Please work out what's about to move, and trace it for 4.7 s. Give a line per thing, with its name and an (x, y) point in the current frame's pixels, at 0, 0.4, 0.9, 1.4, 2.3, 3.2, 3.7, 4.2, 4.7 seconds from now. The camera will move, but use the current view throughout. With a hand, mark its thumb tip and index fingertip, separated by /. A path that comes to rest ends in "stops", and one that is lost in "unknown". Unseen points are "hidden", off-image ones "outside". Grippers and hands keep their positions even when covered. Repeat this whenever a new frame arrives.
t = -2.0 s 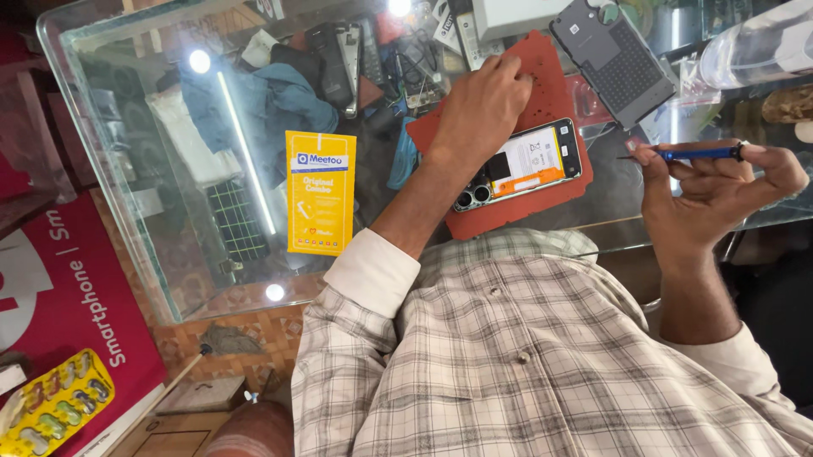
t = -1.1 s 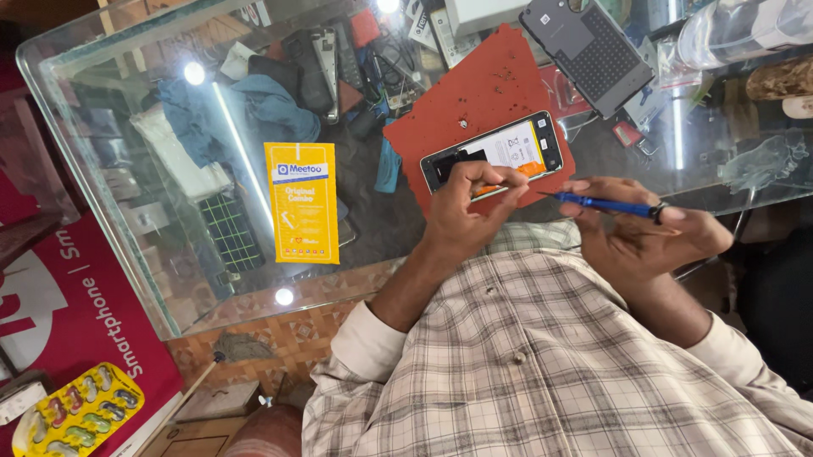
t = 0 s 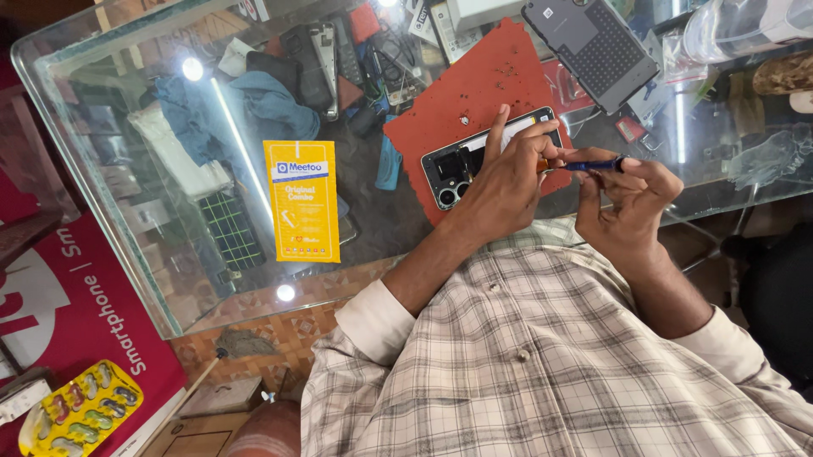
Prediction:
blue precision screwdriver: (587, 165) (585, 165) (582, 165) (587, 161) (592, 159) (585, 165) (596, 161) (584, 170) (580, 144)
left hand: (542, 170)/(546, 156) (543, 174)/(544, 150) (503, 147)/(510, 120) (507, 84)/(500, 85) (528, 152)/(520, 128) (531, 162)/(518, 144) (538, 172)/(514, 141) (538, 170)/(511, 141) (548, 147)/(542, 126)
right hand: (582, 172)/(622, 168) (578, 173)/(618, 168) (562, 167)/(609, 160) (571, 173)/(617, 159) (569, 165)/(622, 156) (574, 167)/(617, 157) (578, 168)/(646, 165) (567, 172)/(629, 170) (577, 150)/(614, 147)

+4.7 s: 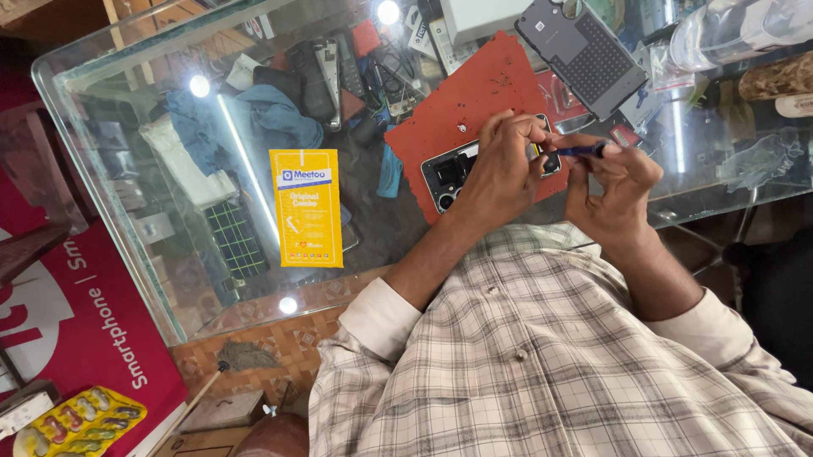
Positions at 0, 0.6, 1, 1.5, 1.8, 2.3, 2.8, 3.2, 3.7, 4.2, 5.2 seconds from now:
blue precision screwdriver: (574, 150) (574, 150) (577, 138) (578, 144) (580, 145) (577, 145) (579, 157) (563, 140) (557, 126) (568, 123) (555, 121)
left hand: (544, 153)/(537, 133) (525, 143)/(526, 123) (499, 81)/(498, 71) (503, 81)/(491, 74) (507, 138)/(495, 134) (524, 168)/(513, 151) (526, 168)/(504, 152) (534, 149)/(520, 127) (514, 145)/(524, 113) (513, 144)/(522, 113) (496, 76)/(498, 73)
right hand: (572, 156)/(607, 153) (559, 152)/(606, 147) (564, 154)/(608, 143) (558, 147)/(610, 131) (564, 148)/(612, 138) (571, 150)/(611, 137) (567, 164)/(625, 153) (557, 149)/(591, 137) (558, 135)/(581, 124) (552, 123)/(598, 115) (542, 129)/(589, 109)

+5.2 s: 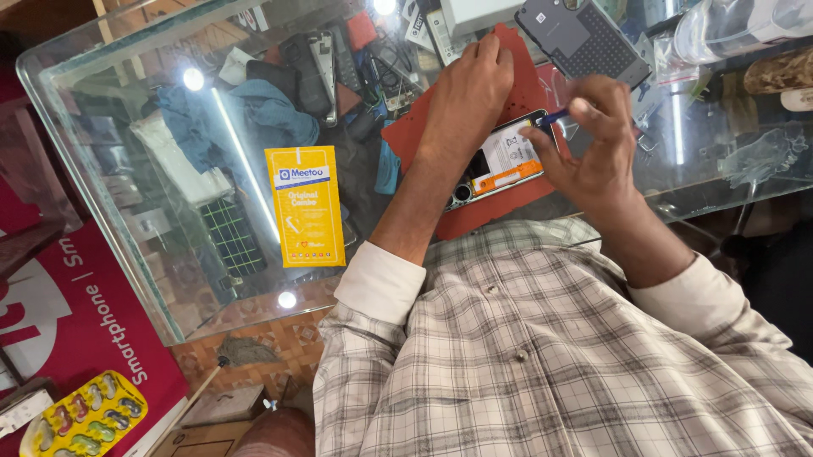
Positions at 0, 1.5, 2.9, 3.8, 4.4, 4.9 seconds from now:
blue precision screwdriver: (551, 118) (564, 113) (601, 146) (573, 166) (561, 132) (560, 129)
left hand: (491, 71)/(493, 67) (501, 161)/(488, 152) (512, 169)/(491, 158) (523, 166)/(496, 151) (518, 143)/(523, 122) (540, 196)/(516, 143)
right hand: (538, 125)/(586, 106) (544, 127)/(597, 107) (584, 154)/(656, 144) (556, 170)/(619, 165) (559, 143)/(591, 130) (544, 129)/(588, 110)

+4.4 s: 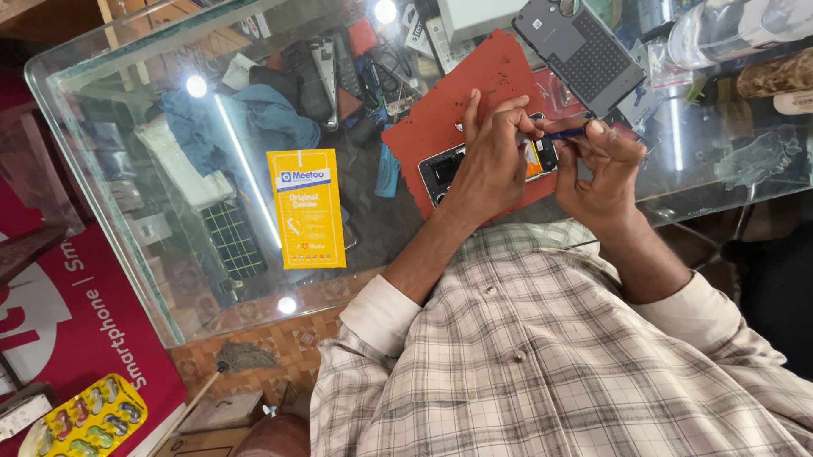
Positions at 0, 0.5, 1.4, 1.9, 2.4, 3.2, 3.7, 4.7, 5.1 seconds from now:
blue precision screwdriver: (563, 133) (562, 130) (561, 130) (557, 132) (572, 119) (556, 120) (594, 133) (575, 142) (594, 159)
left hand: (520, 144)/(525, 124) (543, 197)/(518, 144) (535, 186)/(539, 143) (533, 185)/(540, 139) (537, 184)/(541, 136) (535, 184)/(543, 137) (517, 172)/(522, 146) (494, 84)/(492, 80) (482, 162)/(471, 152)
right hand: (561, 144)/(592, 131) (546, 130)/(589, 111) (545, 126)/(588, 114) (553, 139)/(583, 127) (566, 129)/(603, 114) (553, 121)/(580, 107) (581, 147)/(628, 128) (573, 145)/(602, 134) (583, 173)/(628, 162)

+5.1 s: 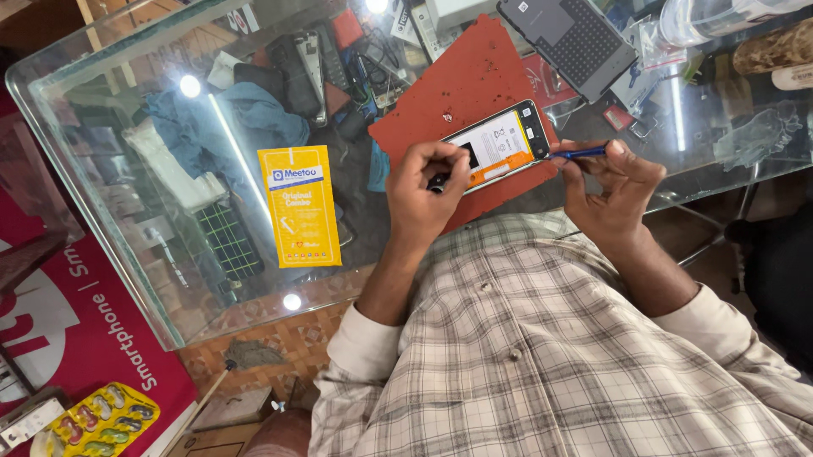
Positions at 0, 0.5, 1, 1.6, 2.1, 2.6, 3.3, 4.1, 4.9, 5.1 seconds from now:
blue precision screwdriver: (578, 152) (549, 164) (511, 194) (464, 228) (416, 195) (403, 176) (400, 171) (404, 171) (623, 145) (599, 150)
left hand: (465, 159)/(453, 150) (420, 202)/(385, 194) (438, 226)/(394, 227) (443, 231)/(402, 226) (419, 201)/(382, 194) (401, 189)/(374, 176) (439, 212)/(374, 177) (439, 211)/(377, 175) (482, 83)/(483, 82) (479, 92)/(468, 87)
right hand: (568, 166)/(611, 154) (542, 173)/(574, 162) (507, 196)/(549, 179) (461, 232)/(488, 214) (431, 199)/(420, 194) (416, 179)/(407, 165) (398, 179)/(394, 152) (411, 170)/(397, 157) (599, 144)/(668, 138) (571, 152)/(648, 138)

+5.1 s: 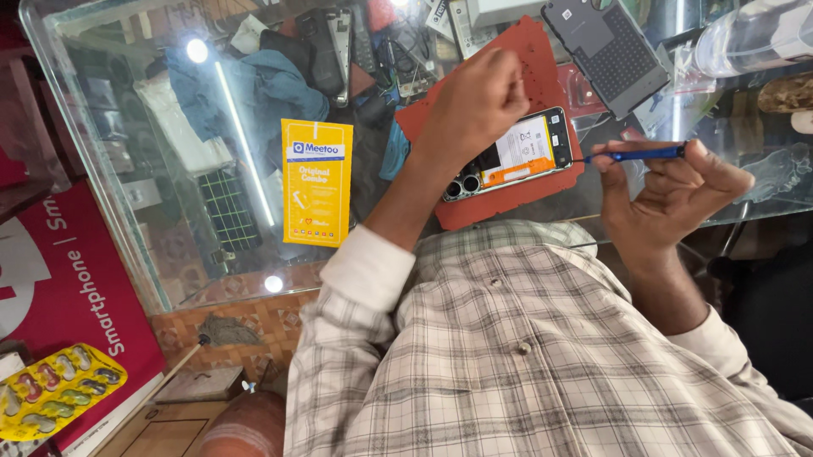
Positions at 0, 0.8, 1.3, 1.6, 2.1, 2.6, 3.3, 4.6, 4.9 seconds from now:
blue precision screwdriver: (635, 155) (495, 219) (471, 221) (465, 191) (464, 194) (460, 191) (465, 192) (464, 188) (489, 216)
left hand: (516, 87)/(506, 80) (453, 220)/(412, 211) (456, 212)/(421, 207) (446, 201)/(432, 183) (446, 201)/(432, 183) (466, 93)/(464, 80) (525, 49)/(515, 45) (432, 217)/(396, 207) (451, 225)/(413, 215)
right hand: (604, 155)/(689, 147) (490, 227)/(533, 205) (476, 223)/(478, 220) (478, 195)/(486, 188) (463, 201)/(479, 183) (463, 199)/(465, 181) (464, 207)/(474, 189) (461, 200)/(468, 189) (480, 222)/(514, 209)

